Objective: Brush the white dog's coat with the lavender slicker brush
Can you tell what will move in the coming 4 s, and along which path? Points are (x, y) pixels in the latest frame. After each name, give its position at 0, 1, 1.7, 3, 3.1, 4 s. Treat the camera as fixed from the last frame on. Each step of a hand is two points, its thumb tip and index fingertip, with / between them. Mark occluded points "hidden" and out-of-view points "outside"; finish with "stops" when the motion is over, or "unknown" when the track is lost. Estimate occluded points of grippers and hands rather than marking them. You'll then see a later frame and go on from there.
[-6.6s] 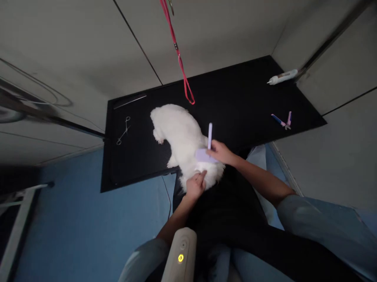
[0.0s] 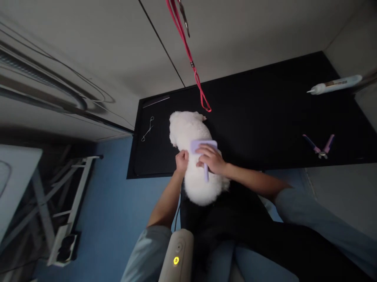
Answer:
lavender slicker brush: (204, 153) (202, 163) (199, 172) (200, 175) (196, 207) (213, 189)
fluffy white dog: (194, 145) (195, 146) (201, 148) (201, 148) (201, 148) (199, 145)
left hand: (187, 152)/(185, 160) (187, 147)/(188, 152) (208, 139)/(210, 137) (199, 139)/(203, 138) (199, 139)/(203, 137) (210, 171)/(200, 155)
right hand: (195, 179)/(200, 178) (192, 194)/(199, 190) (188, 192)/(196, 187) (191, 191)/(197, 188) (192, 208)/(197, 203) (204, 219)/(210, 214)

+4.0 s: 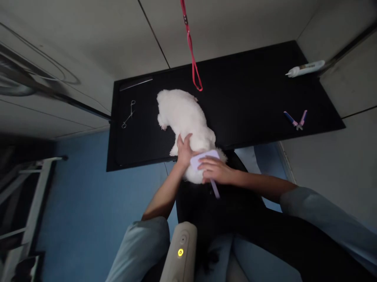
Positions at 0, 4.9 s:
lavender slicker brush: (207, 165) (210, 193)
right hand: (201, 193)/(206, 188) (204, 208)/(207, 202)

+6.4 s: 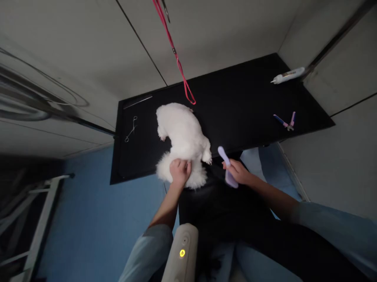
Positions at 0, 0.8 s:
lavender slicker brush: (229, 170) (209, 166)
right hand: (223, 169)/(220, 171) (207, 167)/(211, 165)

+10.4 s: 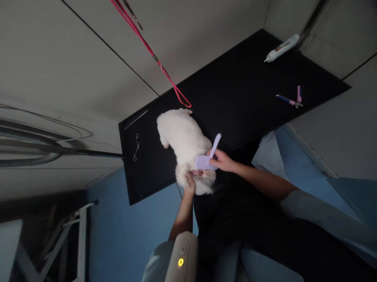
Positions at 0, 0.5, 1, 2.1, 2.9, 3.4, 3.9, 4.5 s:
lavender slicker brush: (208, 158) (205, 166) (205, 164) (203, 166) (211, 152) (210, 156) (214, 142) (213, 149)
right hand: (208, 161)/(210, 156) (208, 161)/(209, 155) (208, 158)/(208, 153) (205, 163)/(204, 157) (215, 143)/(218, 141) (212, 150)/(214, 146) (209, 152)/(210, 148) (211, 155)/(212, 150)

